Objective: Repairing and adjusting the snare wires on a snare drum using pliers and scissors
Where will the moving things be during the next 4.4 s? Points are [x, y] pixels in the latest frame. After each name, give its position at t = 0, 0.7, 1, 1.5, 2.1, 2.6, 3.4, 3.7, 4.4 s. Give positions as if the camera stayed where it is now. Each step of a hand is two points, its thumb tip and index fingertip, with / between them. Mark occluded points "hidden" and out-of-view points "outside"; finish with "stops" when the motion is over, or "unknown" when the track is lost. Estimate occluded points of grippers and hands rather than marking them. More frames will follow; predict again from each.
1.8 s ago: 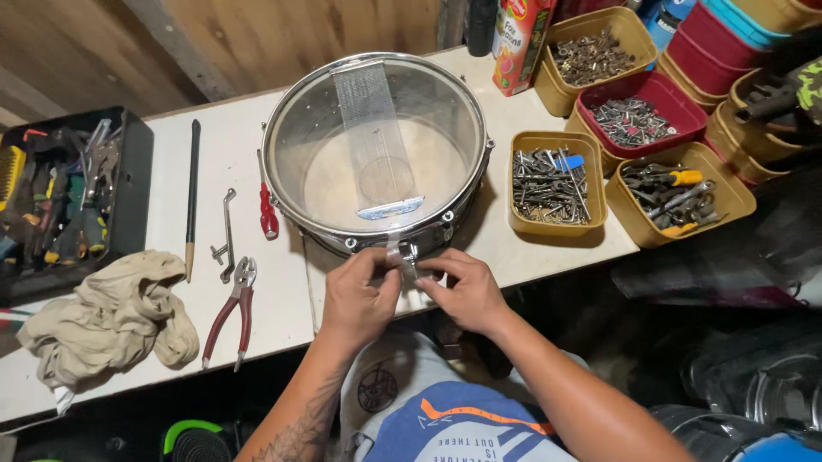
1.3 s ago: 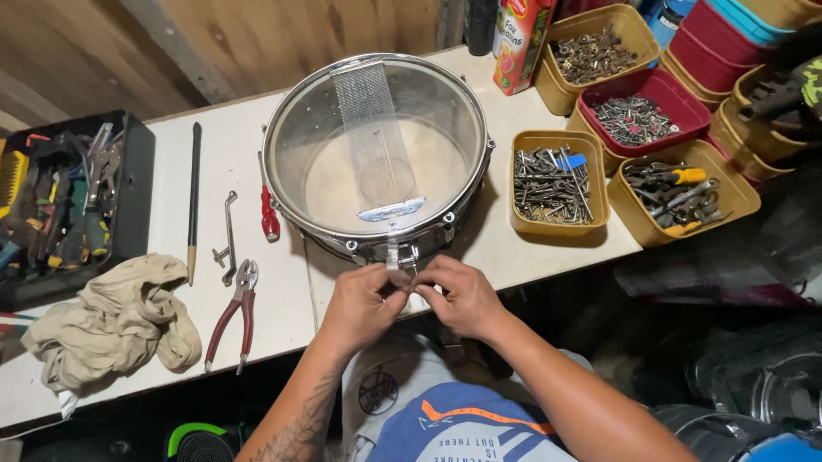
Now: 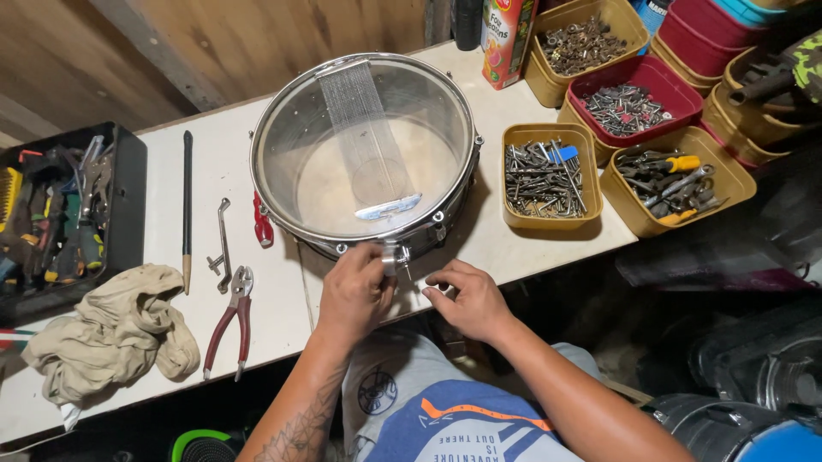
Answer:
clear plastic snare strap: [396, 262] [400, 256] [399, 253] [397, 261] [404, 290] [407, 289] [404, 287] [388, 278] [351, 257]
left hand: [395, 266]/[387, 277] [396, 276]/[389, 274] [395, 273]/[389, 270] [391, 275]/[386, 273] [390, 276]/[381, 255] [412, 297]/[421, 317] [410, 305]/[423, 320] [389, 288]/[402, 309] [339, 253]/[355, 268]
right hand: [428, 292]/[427, 282] [412, 269]/[410, 259] [415, 271]/[409, 262] [410, 282]/[408, 271] [416, 299]/[416, 304] [420, 346]/[429, 353] [415, 288]/[408, 279] [416, 251]/[413, 235] [409, 253]/[390, 247]

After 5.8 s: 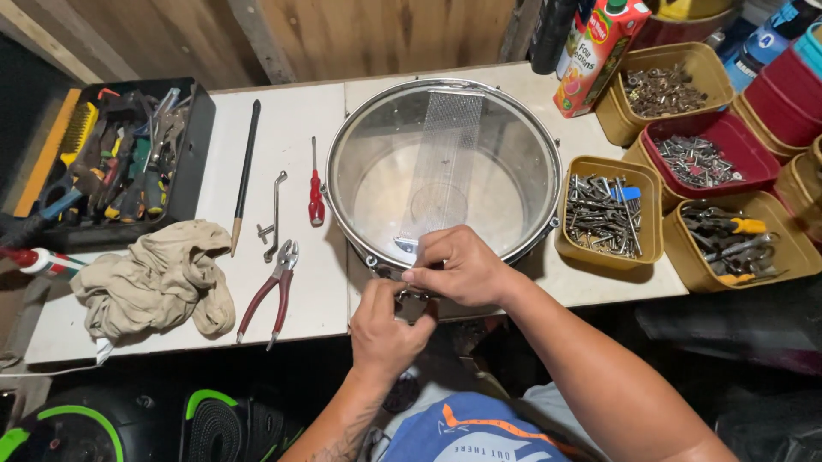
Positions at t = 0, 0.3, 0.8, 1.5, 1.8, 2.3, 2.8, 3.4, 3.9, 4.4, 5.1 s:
clear plastic snare strap: [405, 278] [406, 279] [405, 280] [409, 275] [414, 270] [394, 281] [390, 267] [405, 260] [406, 263] [403, 269] [404, 274]
left hand: [420, 313]/[406, 291] [429, 304]/[409, 283] [431, 302]/[410, 283] [424, 301]/[399, 271] [421, 278]/[424, 284] [403, 293]/[410, 296] [402, 280]/[408, 289] [406, 268]/[407, 277] [410, 273]/[410, 282] [413, 282]/[416, 288] [410, 289]/[403, 308]
right hand: [406, 279]/[415, 286] [408, 289]/[412, 289] [406, 284]/[412, 284] [413, 273]/[420, 276] [411, 263]/[416, 263] [430, 231]/[423, 239] [427, 238]/[417, 242] stops

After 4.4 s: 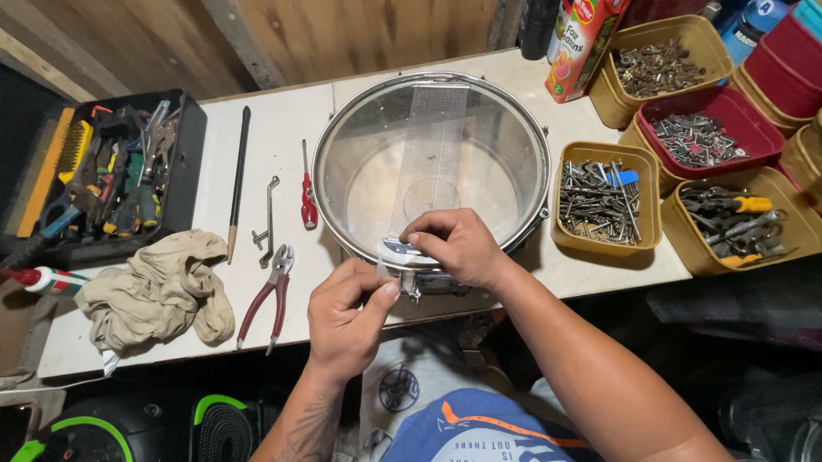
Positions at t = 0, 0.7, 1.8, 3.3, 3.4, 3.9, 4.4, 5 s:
chrome snare drum: [432, 176] [430, 174] [431, 174] [406, 177] [397, 175] [396, 177] [395, 178] [404, 177]
clear plastic snare strap: [384, 269] [385, 274] [396, 265] [413, 267] [409, 264] [416, 264] stops
left hand: [394, 281]/[399, 288] [392, 289]/[387, 308] [390, 255]/[391, 269] [376, 309]/[378, 299] [380, 309]/[382, 301] [415, 345]/[417, 334] [416, 345]/[417, 333] [385, 322]/[386, 310]
right hand: [410, 236]/[400, 237] [409, 240]/[402, 242] [407, 262]/[397, 258] [425, 287]/[425, 280] [421, 287]/[421, 278] [427, 276]/[428, 270] [430, 268]/[431, 268] [432, 269]/[432, 270]

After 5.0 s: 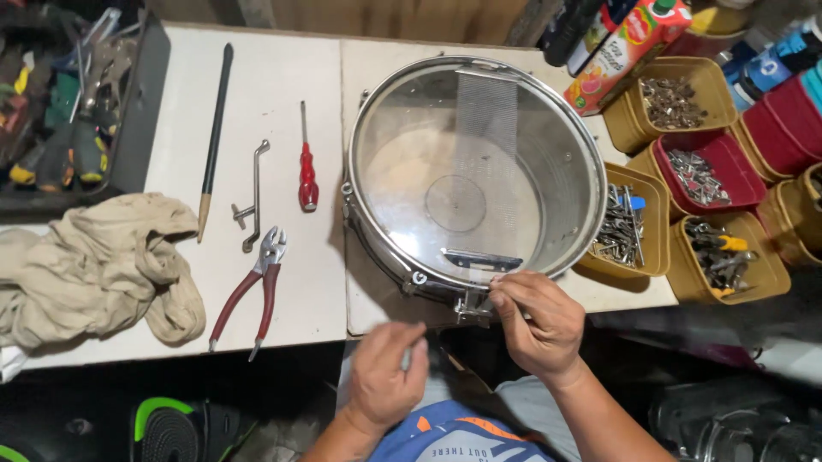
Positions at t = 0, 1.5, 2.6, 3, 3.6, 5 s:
chrome snare drum: [474, 181] [490, 175] [488, 176] [489, 176] [489, 176] [497, 184]
left hand: [421, 342]/[422, 328] [474, 305]/[479, 275] [474, 301]/[493, 274] [473, 302]/[489, 273] [452, 275]/[441, 240] [412, 327]/[409, 306]

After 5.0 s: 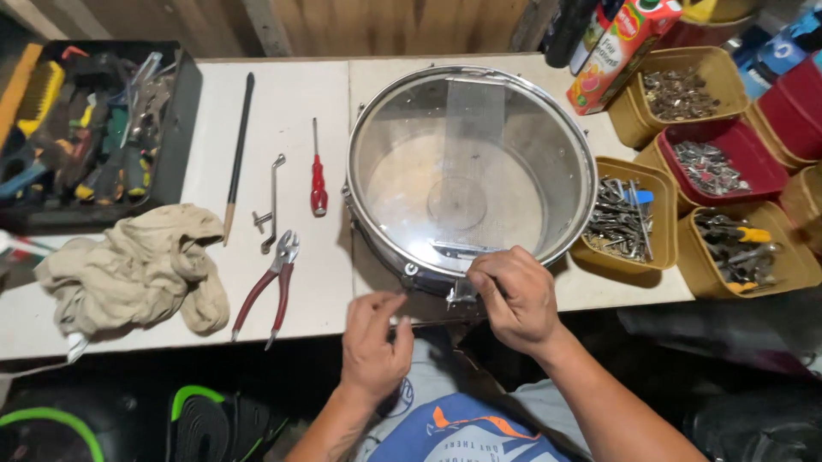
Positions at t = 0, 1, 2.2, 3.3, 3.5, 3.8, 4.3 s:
chrome snare drum: [470, 180] [473, 181] [466, 161] [443, 164] stops
clear plastic snare strap: [464, 285] [465, 283] [457, 256] [446, 260] stops
red-handled screwdriver: [317, 175] [317, 175] [278, 224] [427, 377] [429, 375] [428, 370] [430, 365]
left hand: [403, 317]/[400, 297] [297, 305]/[290, 292] [288, 247]/[297, 252] [430, 408]/[431, 402] [433, 408]/[433, 400] [423, 401]/[433, 391] [424, 396]/[433, 388]
right hand: [476, 272]/[472, 279] [472, 266]/[471, 275] [462, 235]/[466, 251] [458, 245]/[454, 260] stops

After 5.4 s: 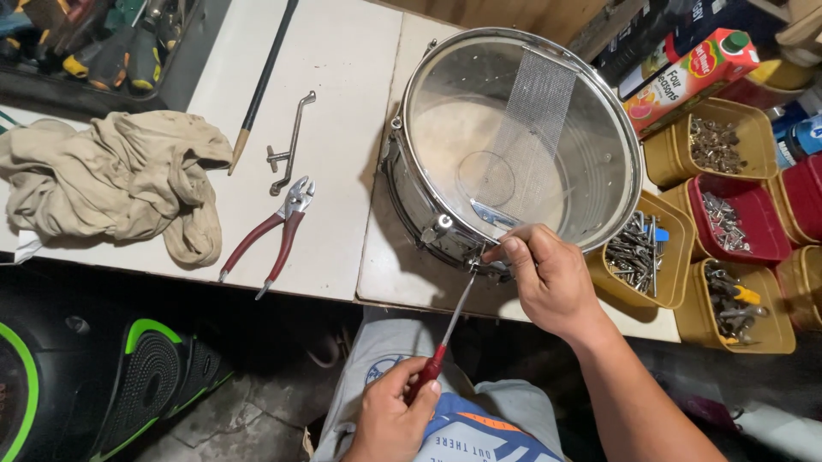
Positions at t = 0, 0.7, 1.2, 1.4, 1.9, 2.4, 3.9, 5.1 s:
clear plastic snare strap: [491, 250] [491, 251] [491, 251] [495, 249] [494, 249] [497, 250] [498, 250] [501, 210]
red-handled screwdriver: [439, 353] [436, 349] [437, 348] [425, 356] [348, 253] [329, 235] stops
maroon-handled pliers: [280, 223] [280, 223] [280, 223] [280, 223] [280, 223] [287, 221] [265, 215] [356, 195]
left hand: [434, 385]/[433, 365] [422, 373]/[432, 373] [426, 375]/[429, 367] [414, 379]/[416, 371] [345, 282]/[339, 261] [291, 246]/[276, 226] [234, 231]/[222, 228] [487, 224]/[468, 212]
right hand: [509, 239]/[495, 253] [511, 240]/[497, 253] [512, 237]/[496, 254] [515, 237]/[504, 253] [515, 232]/[501, 247] [515, 234]/[502, 247] [522, 195]/[509, 201] [532, 179]/[512, 174]

